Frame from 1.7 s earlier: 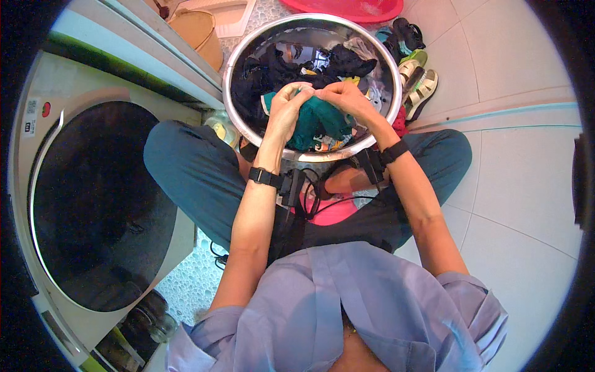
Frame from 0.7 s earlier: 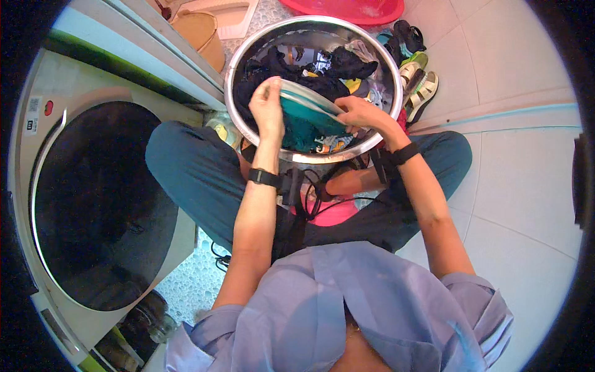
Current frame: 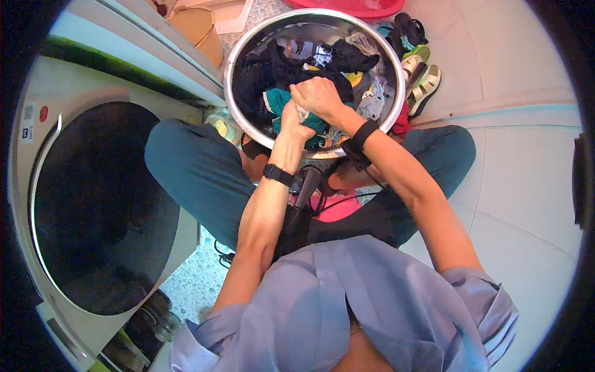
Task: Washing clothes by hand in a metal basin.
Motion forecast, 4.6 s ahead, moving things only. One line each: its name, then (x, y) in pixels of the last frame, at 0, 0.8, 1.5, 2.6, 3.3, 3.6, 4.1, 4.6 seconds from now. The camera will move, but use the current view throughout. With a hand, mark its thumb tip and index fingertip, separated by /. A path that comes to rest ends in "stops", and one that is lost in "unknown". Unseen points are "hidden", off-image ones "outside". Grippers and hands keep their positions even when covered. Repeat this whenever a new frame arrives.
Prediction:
teal printed T-shirt with beige trim: (309, 121) (317, 116) (323, 102) (317, 116) (319, 101) (310, 113) (331, 91) (324, 111)
left hand: (296, 90)/(311, 91) (303, 88)/(317, 90) (297, 83)/(296, 83) (276, 119)/(282, 110) (303, 81)/(298, 73) (322, 84)/(312, 73) (297, 89)/(295, 90) (279, 82)/(296, 89)
right hand: (292, 91)/(302, 98) (307, 79)/(315, 86) (376, 49)/(371, 35) (272, 123)/(279, 121) (356, 67)/(341, 48) (318, 95)/(317, 84) (386, 48)/(373, 35) (277, 109)/(283, 107)

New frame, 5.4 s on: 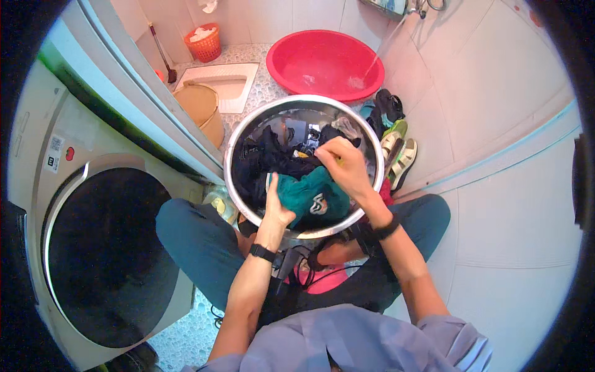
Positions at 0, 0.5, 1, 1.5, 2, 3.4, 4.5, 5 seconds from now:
teal printed T-shirt with beige trim: (311, 197) (308, 197) (307, 204) (307, 198) (315, 160) (309, 195) (297, 204) (298, 191)
left hand: (276, 173)/(296, 177) (267, 171)/(287, 175) (279, 174)/(295, 185) (290, 174)/(292, 173) (275, 145)/(308, 133) (267, 193)/(252, 177) (240, 196)/(235, 210) (252, 239)/(230, 238)
right hand: (319, 154)/(320, 155) (510, 255)/(484, 238) (429, 230)/(408, 201) (337, 168)/(334, 144) (363, 122)/(359, 115) (317, 167)/(314, 160) (350, 183)/(347, 176) (387, 160)/(380, 154)

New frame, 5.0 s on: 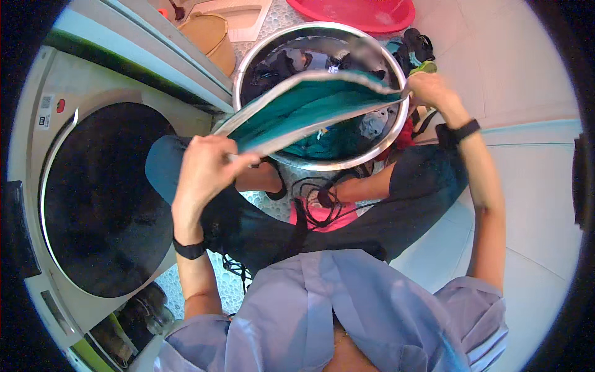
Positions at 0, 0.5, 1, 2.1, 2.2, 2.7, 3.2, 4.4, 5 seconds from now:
teal printed T-shirt with beige trim: (311, 116) (311, 127) (307, 131) (321, 120) (319, 119) (318, 130) (333, 112) (324, 118) (296, 125)
small yellow soap bar: hidden hidden hidden hidden hidden hidden (218, 142) (260, 125) (359, 96)
left hand: (254, 168)/(230, 166) (264, 186)/(253, 185) (269, 188)/(256, 187) (224, 145)/(213, 147) (228, 149)/(218, 155) (262, 134)/(276, 133) (289, 152)/(293, 147) (257, 136)/(262, 134) (212, 120)/(219, 112)
right hand: (413, 97)/(406, 90) (371, 118)/(378, 112) (359, 122)/(358, 114) (420, 47)/(414, 49) (414, 46)/(408, 47) (358, 61)/(361, 65) (228, 144)/(227, 145) (260, 125)/(265, 124) (362, 97)/(364, 95)

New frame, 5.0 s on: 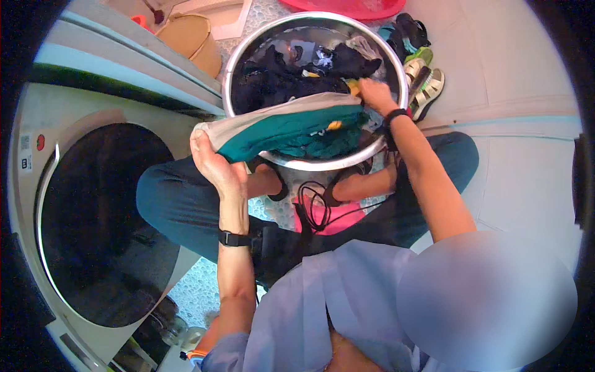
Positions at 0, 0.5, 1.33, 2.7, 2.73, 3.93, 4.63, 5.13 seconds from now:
teal printed T-shirt with beige trim: (296, 128) (289, 136) (320, 130) (294, 135) (293, 139) (330, 130) (323, 135) (312, 137)
small yellow soap bar: (355, 88) (306, 111) (256, 132) hidden hidden hidden hidden hidden
left hand: (205, 132)/(211, 122) (205, 129)/(211, 122) (243, 125)/(249, 119) (240, 125)/(253, 117) (249, 126)/(262, 119) (292, 94)/(308, 96) (305, 128)/(301, 112) (297, 106)/(308, 107)
right hand: (358, 89)/(361, 87) (306, 118)/(308, 115) (247, 123)/(249, 130) (307, 104)/(313, 103) (291, 101)/(298, 101) (279, 118)/(288, 120) (280, 125)/(286, 124) (295, 101)/(302, 107)

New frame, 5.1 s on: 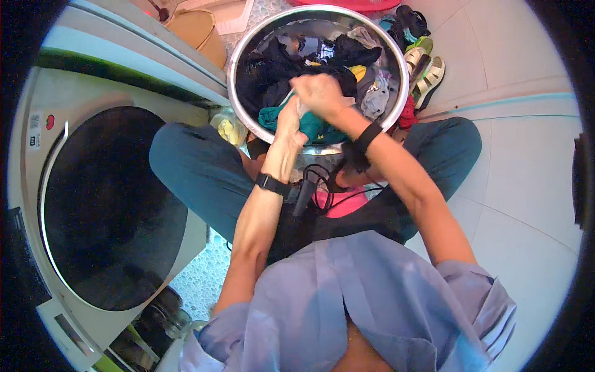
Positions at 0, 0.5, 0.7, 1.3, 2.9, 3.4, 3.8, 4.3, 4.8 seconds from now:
teal printed T-shirt with beige trim: (312, 123) (308, 115) (300, 118) (299, 119) (312, 117) (313, 116) (314, 122) (296, 114) (311, 109)
left hand: (297, 93)/(308, 94) (291, 84)/(293, 93) (257, 74)/(268, 80) (251, 75)/(267, 75) (268, 109)/(275, 106) (264, 103)/(270, 103) (305, 93)/(305, 98) (234, 81)/(239, 82) (256, 83)/(279, 77)
right hand: (294, 86)/(302, 93) (308, 87)/(304, 86) (311, 116)/(302, 101) (286, 107)/(285, 97) (256, 123)/(268, 123) (260, 134)/(267, 133) (299, 69)/(314, 85) (329, 104)/(337, 102) (324, 67)/(323, 69)

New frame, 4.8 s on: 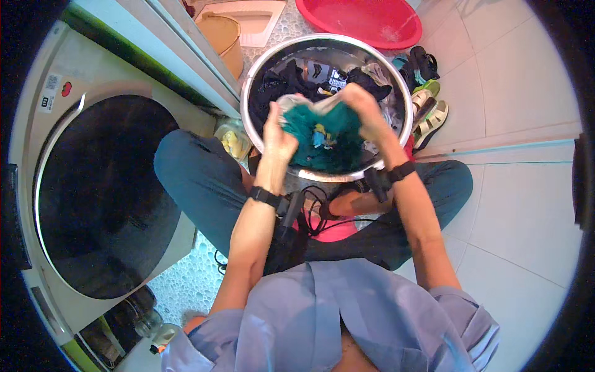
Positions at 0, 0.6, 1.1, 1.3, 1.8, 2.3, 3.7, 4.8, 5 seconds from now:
teal printed T-shirt with beige trim: (322, 135) (326, 144) (325, 146) (316, 146) (335, 134) (322, 135) (317, 132) (322, 128) (323, 149)
left hand: (274, 100)/(297, 99) (287, 122)/(296, 126) (306, 125)/(311, 127) (309, 111)/(322, 114) (320, 120)/(316, 121) (287, 101)/(293, 102) (276, 99)/(291, 100) (278, 101)/(292, 99) (286, 111)/(300, 114)
right hand: (342, 98)/(340, 100) (278, 139)/(286, 138) (288, 125)/(297, 127) (314, 94)/(322, 104) (355, 87)/(365, 98) (357, 111)/(356, 113) (344, 109)/(345, 105) (351, 101)/(353, 100) (283, 130)/(286, 124)

